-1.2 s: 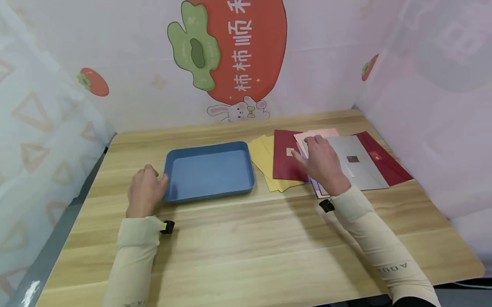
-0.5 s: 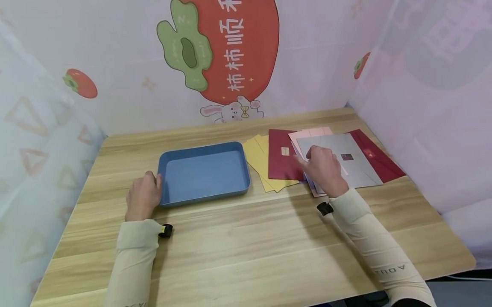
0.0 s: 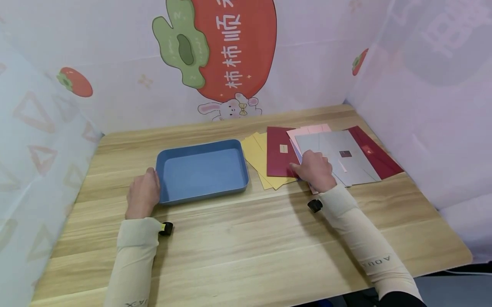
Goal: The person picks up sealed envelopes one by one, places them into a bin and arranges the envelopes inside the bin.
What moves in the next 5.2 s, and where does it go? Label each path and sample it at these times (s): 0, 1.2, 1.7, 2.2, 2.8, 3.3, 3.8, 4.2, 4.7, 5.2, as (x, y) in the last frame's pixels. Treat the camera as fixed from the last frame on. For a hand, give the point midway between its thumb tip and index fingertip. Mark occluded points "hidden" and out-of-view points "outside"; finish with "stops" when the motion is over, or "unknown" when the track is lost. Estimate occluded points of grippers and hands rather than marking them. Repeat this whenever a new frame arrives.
dark red envelope with gold seal: (284, 151) (274, 154) (275, 147) (271, 140) (279, 133) (276, 132) (268, 134) (257, 143) (245, 145) (234, 148)
right hand: (295, 168) (292, 172) (293, 163) (291, 144) (299, 124) (300, 120) (293, 122) (281, 129) (268, 131) (256, 133)

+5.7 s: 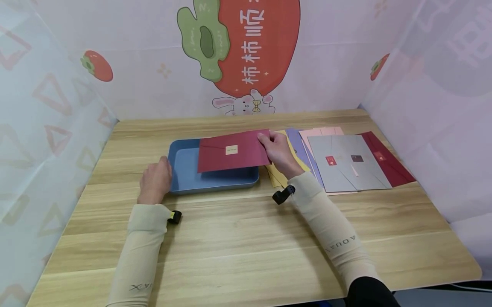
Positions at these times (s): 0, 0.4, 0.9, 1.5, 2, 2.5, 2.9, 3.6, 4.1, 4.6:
dark red envelope with gold seal: (234, 151) (224, 156) (219, 160) (212, 163) (212, 167) stops
right hand: (254, 135) (242, 139) (236, 143) (233, 148) (236, 145) (248, 145) (260, 144) (282, 149) (293, 159) (296, 167)

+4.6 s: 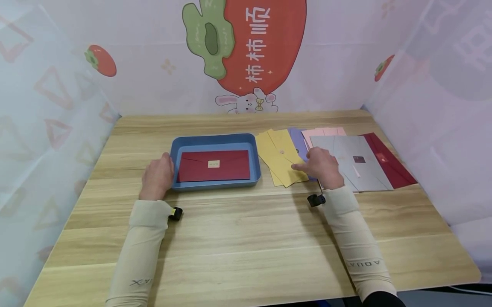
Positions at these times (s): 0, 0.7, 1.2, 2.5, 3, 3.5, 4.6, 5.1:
yellow envelope with round seal: (284, 154) (284, 153) (283, 150) (296, 136) (294, 133) (282, 138) (257, 141) (248, 144)
right hand: (298, 167) (298, 170) (298, 163) (321, 128) (322, 127) (310, 130) (282, 130) (271, 132)

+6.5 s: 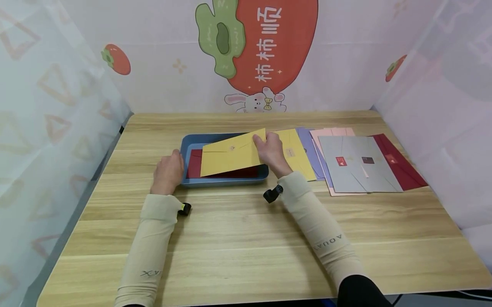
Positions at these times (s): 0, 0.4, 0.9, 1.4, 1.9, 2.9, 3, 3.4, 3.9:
yellow envelope with round seal: (233, 153) (229, 155) (224, 157) (221, 164) stops
right hand: (253, 140) (247, 138) (243, 142) (243, 138) (250, 139) (289, 148) (294, 150) (301, 160) (302, 173)

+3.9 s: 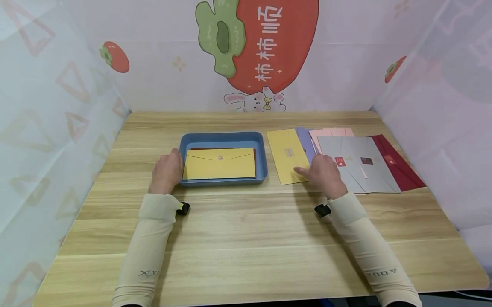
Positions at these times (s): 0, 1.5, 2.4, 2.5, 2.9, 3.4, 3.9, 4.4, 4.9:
yellow envelope with rectangular seal: (289, 155) (288, 147) (303, 134) (305, 133) (305, 129) (302, 129) (294, 133) (289, 136) (283, 138)
right hand: (301, 173) (305, 154) (324, 129) (326, 126) (331, 121) (332, 120) (324, 122) (319, 124) (312, 125)

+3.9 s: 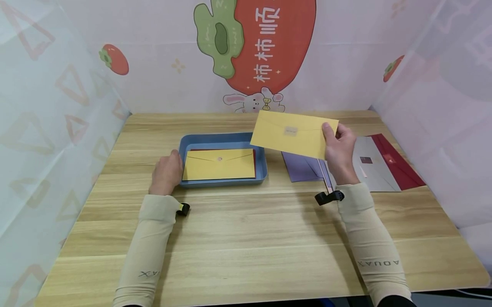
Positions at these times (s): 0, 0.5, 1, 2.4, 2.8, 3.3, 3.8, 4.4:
yellow envelope with rectangular seal: (293, 133) (288, 136) (282, 138) (265, 142) (258, 144) (250, 145) (243, 147) (235, 154)
right hand: (322, 122) (317, 124) (310, 125) (291, 127) (283, 128) (275, 129) (267, 131) (255, 137)

